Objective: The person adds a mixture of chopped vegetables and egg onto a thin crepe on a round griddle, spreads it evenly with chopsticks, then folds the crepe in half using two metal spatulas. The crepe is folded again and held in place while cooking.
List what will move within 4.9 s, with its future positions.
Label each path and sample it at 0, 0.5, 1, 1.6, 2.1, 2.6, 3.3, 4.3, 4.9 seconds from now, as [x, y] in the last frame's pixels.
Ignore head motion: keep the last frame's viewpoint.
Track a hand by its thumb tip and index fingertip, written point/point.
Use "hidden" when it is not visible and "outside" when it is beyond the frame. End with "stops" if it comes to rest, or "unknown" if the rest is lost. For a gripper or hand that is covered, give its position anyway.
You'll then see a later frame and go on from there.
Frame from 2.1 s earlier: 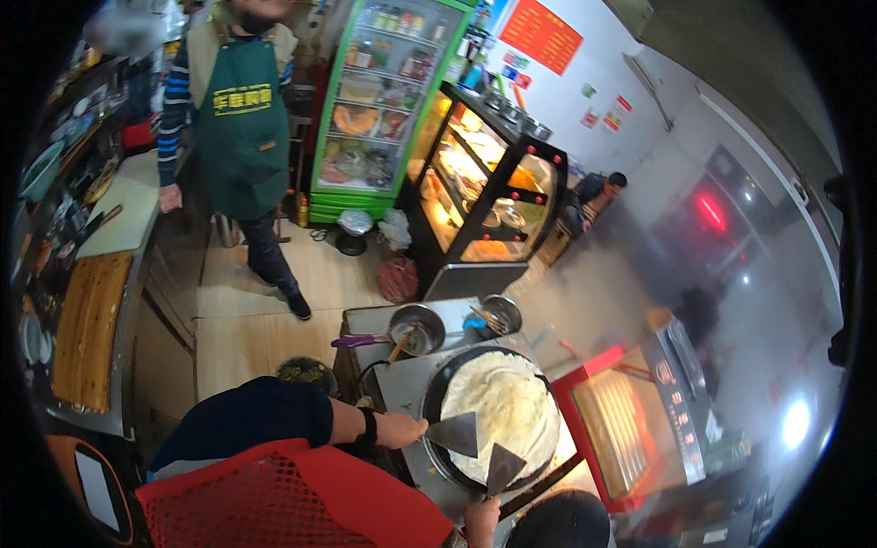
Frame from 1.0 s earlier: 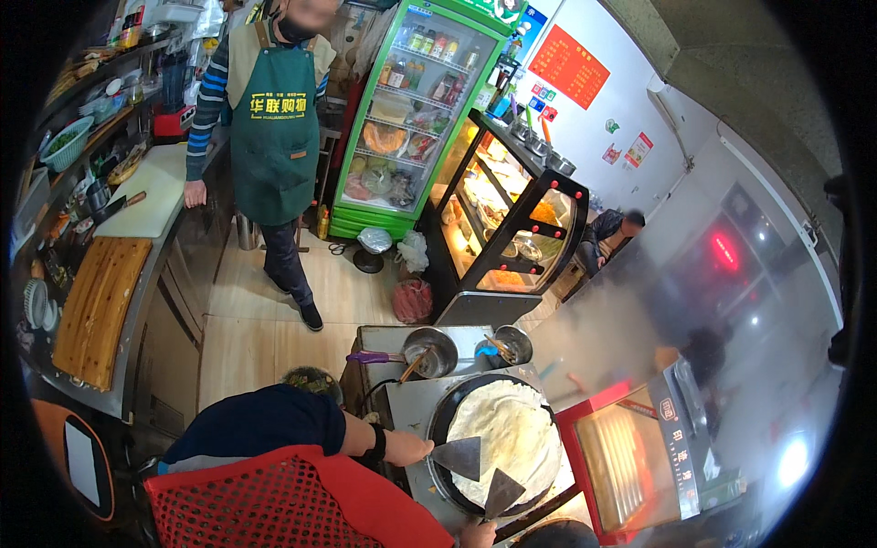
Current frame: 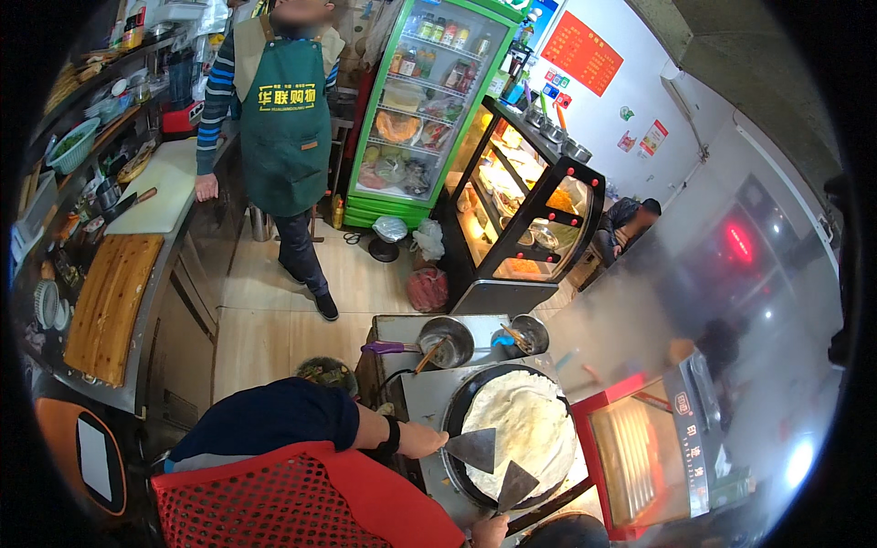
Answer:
triangular metal spatula: [473, 448] [473, 447] [469, 447] [477, 435] [477, 437] [505, 409] [500, 409] [476, 433] [477, 432]
triangular metal spatula: [515, 485] [511, 487] [510, 486] [500, 480] [499, 479] [531, 467] [527, 467] [505, 483] [506, 483]
left hand: [443, 444]/[427, 448] [428, 446]/[426, 442] [416, 442]/[423, 437] [430, 428]/[435, 423] [429, 431]/[433, 427] [465, 405]/[466, 400] [454, 408]/[459, 402] [431, 424]/[432, 419] [431, 425]/[433, 419]
right hand: [476, 518]/[486, 516] [478, 521]/[489, 520] [482, 523]/[490, 522] [477, 518]/[486, 517] [473, 518]/[483, 516] [513, 502]/[519, 501] [504, 500]/[510, 500] [476, 520]/[488, 521] [472, 520]/[487, 521]

